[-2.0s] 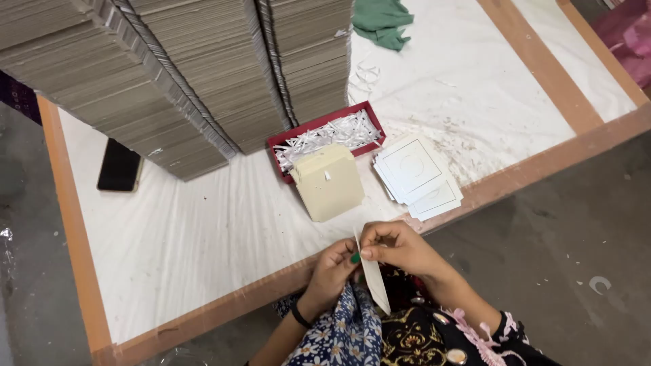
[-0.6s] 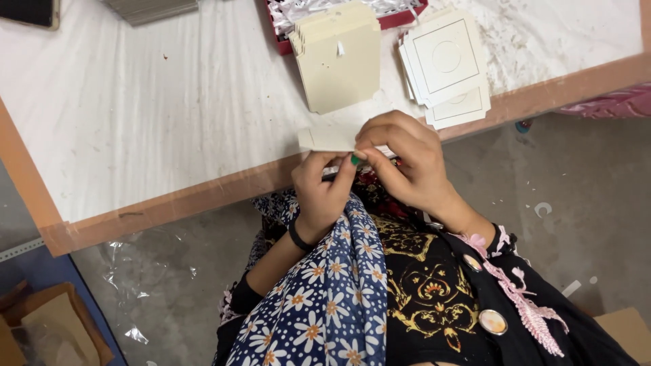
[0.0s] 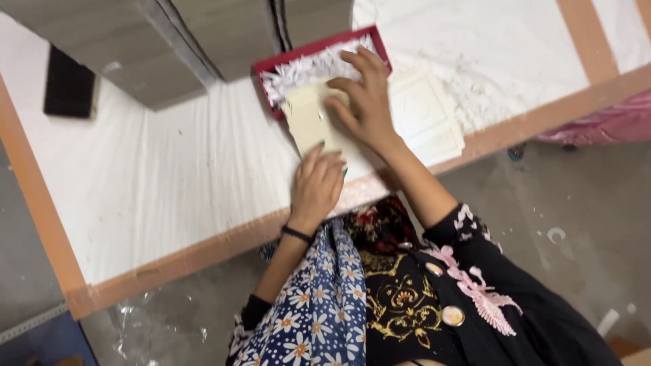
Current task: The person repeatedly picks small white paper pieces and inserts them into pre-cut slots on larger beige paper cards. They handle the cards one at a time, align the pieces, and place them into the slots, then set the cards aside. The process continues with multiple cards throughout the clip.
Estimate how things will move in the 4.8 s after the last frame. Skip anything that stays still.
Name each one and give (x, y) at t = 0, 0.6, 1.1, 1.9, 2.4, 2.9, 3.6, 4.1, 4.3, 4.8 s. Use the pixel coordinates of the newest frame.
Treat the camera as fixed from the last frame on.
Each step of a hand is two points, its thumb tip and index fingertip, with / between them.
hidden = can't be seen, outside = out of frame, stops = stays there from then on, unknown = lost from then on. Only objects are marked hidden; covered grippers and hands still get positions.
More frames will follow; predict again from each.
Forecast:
beige printed card: (417, 112) (417, 112) (417, 112) (417, 112) (417, 112) (417, 112) (417, 112) (417, 112) (394, 106) (400, 96)
small white paper strip: hidden hidden hidden (373, 48) (346, 164) (346, 175) (337, 177) hidden hidden hidden
left hand: (343, 171)/(342, 161) (308, 193)/(298, 178) (394, 178)/(398, 163) (315, 155)/(313, 142) (342, 183)/(340, 179) (340, 183)/(341, 171) (332, 184)/(334, 178) (308, 168)/(307, 151) stops
right hand: (329, 99)/(333, 86) (356, 49)/(360, 43) (359, 46)/(357, 40) (377, 51)/(371, 61) (352, 160)/(348, 165) (351, 184)/(347, 176) (339, 187)/(339, 178) (405, 79)/(404, 74) (400, 80)/(401, 74) (414, 62)/(414, 61)

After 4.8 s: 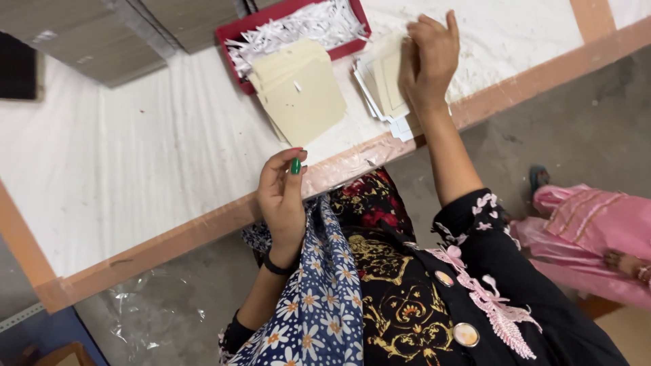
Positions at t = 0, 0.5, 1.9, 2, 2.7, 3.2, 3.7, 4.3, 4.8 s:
beige printed card: (397, 75) (363, 146) (343, 144) (344, 142) (350, 168) (352, 151) (326, 145) (299, 123) (284, 110)
small white paper strip: hidden hidden (330, 171) (332, 171) (348, 173) (346, 170) (344, 166) (347, 165) (338, 170)
left hand: (298, 166)/(297, 153) (347, 165)/(318, 116) (322, 173)/(320, 166) (324, 172)/(320, 165) (321, 186)/(317, 174) (322, 189)/(321, 185) (332, 197)/(340, 190) (332, 185)/(335, 179) (326, 155)/(315, 156)
right hand: (410, 35)/(410, 33) (378, 79)/(376, 76) (342, 171)/(340, 166) (344, 170)/(341, 165) (359, 165)/(362, 163) (356, 168)/(354, 165) (353, 170)/(351, 160) (353, 171)/(351, 168) (338, 163)/(337, 157)

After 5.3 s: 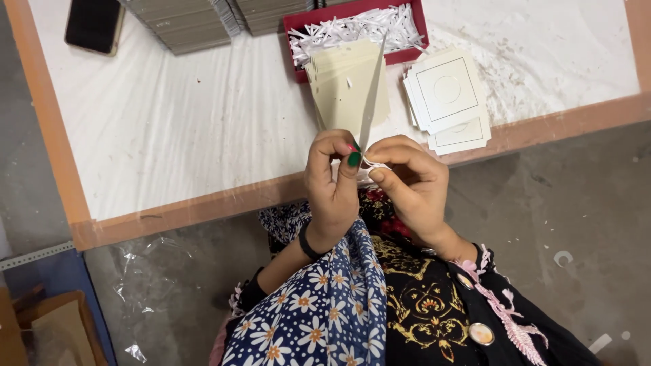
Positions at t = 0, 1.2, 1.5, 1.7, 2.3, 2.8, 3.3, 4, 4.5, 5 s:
beige printed card: (371, 102) (376, 148) (336, 148) (367, 144) (350, 101) (356, 107) stops
small white paper strip: (374, 165) (380, 173) (381, 174) (390, 139) (344, 84) (354, 91) stops
small white paper strip: hidden hidden hidden hidden hidden (389, 22) (387, 11) (359, 147) (369, 171) hidden
left hand: (354, 153)/(348, 150) (367, 174)/(360, 170) (363, 176)/(356, 167) (368, 164)/(365, 151) (370, 148)/(367, 131) (369, 146)/(369, 134) (365, 142)/(366, 131) (353, 156)/(346, 149) (371, 193)/(373, 191) (361, 183)/(356, 174)
right hand: (373, 170)/(371, 158) (373, 183)/(385, 172) (381, 173)/(387, 164) (402, 134)/(401, 129) (393, 21)/(391, 15) (394, 23)/(393, 23) (397, 24)/(398, 22) (362, 150)/(364, 131) (369, 174)/(364, 175) (365, 187)/(359, 178)

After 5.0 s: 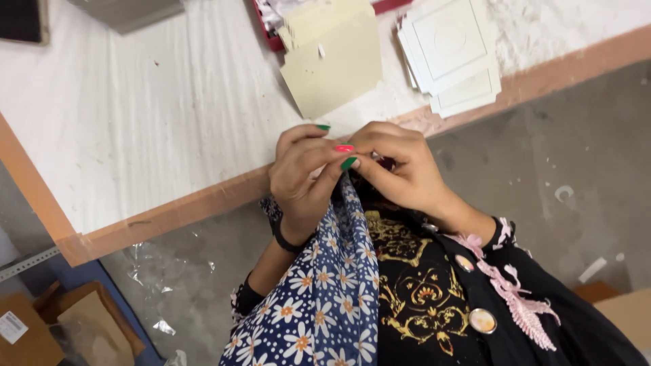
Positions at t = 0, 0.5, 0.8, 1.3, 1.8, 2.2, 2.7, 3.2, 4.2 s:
beige printed card: (451, 38) (451, 38) (451, 38) (461, 41) (441, 92) (385, 109) (370, 111) (379, 102) (376, 101)
small white paper strip: hidden hidden hidden hidden (438, 20) (401, 73) (355, 138) stops
left hand: (350, 156)/(343, 148) (345, 153)/(325, 123) (344, 148)/(332, 135) (331, 117)/(330, 97) (388, 137)/(362, 76) (348, 120)/(348, 101) (347, 140)/(342, 126) stops
right hand: (355, 160)/(348, 150) (351, 166)/(350, 153) (355, 155)/(355, 150) outside (444, 17)/(451, 11) (392, 133)/(395, 124) (362, 138)/(359, 128) (363, 142)/(362, 123) (364, 139)/(358, 135)

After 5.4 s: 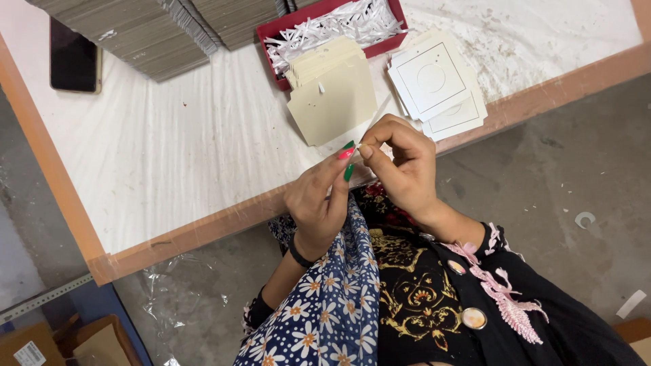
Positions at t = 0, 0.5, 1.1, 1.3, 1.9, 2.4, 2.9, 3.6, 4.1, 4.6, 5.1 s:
beige printed card: (364, 137) (323, 106) (312, 116) (310, 114) (341, 126) (339, 124) (341, 124) (350, 124) (356, 126) (356, 132) (359, 133)
small white paper strip: (357, 146) hidden hidden hidden (336, 162) (341, 162) (343, 159) (342, 161) (342, 164) (349, 156) (356, 147)
left hand: (345, 168)/(344, 152) (350, 172)/(353, 160) (338, 155)/(333, 151) (334, 157)/(322, 158) (321, 160)/(323, 153) (331, 167)/(333, 159) (330, 165)/(329, 156) (318, 166)/(323, 150) (335, 167)/(330, 158) (334, 164)/(330, 160) (341, 168)/(337, 152)
right hand: (363, 149)/(364, 149) (367, 156)/(364, 151) (355, 156)/(354, 153) (345, 172)/(343, 160) (347, 164)/(346, 160) (353, 158)/(349, 158) (355, 155)/(346, 158) (354, 160)/(352, 157) (352, 166)/(354, 161) (350, 166)/(348, 161) (361, 148)/(360, 148)

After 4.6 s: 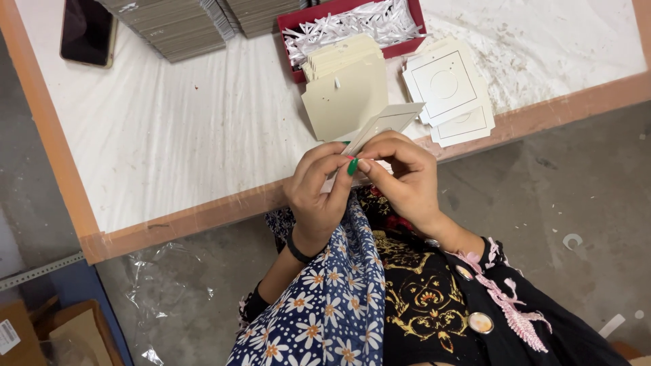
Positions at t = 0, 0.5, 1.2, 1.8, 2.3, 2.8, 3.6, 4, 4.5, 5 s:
beige printed card: (374, 130) (377, 131) (349, 99) (340, 99) (342, 107) (352, 120) (346, 110) (326, 125) (349, 136) (350, 102)
small white paper strip: (365, 153) (372, 146) (371, 150) (361, 152) (353, 153) (358, 152) hidden hidden hidden (349, 81)
left hand: (350, 160)/(346, 155) (356, 165)/(354, 148) (360, 163)/(365, 153) (354, 149)/(347, 145) (341, 151)/(335, 147) (342, 154)/(351, 149) (344, 157)/(344, 149) (345, 161)/(344, 151) (359, 170)/(359, 162) (338, 130)/(308, 110)
right hand: (364, 164)/(363, 159) (377, 146)/(376, 147) (382, 148)/(374, 144) (368, 154)/(368, 151) (360, 159)/(355, 151) (362, 153)/(360, 150) (354, 172)/(358, 157) (359, 164)/(362, 156) (365, 126)/(364, 114) (370, 99)/(392, 65)

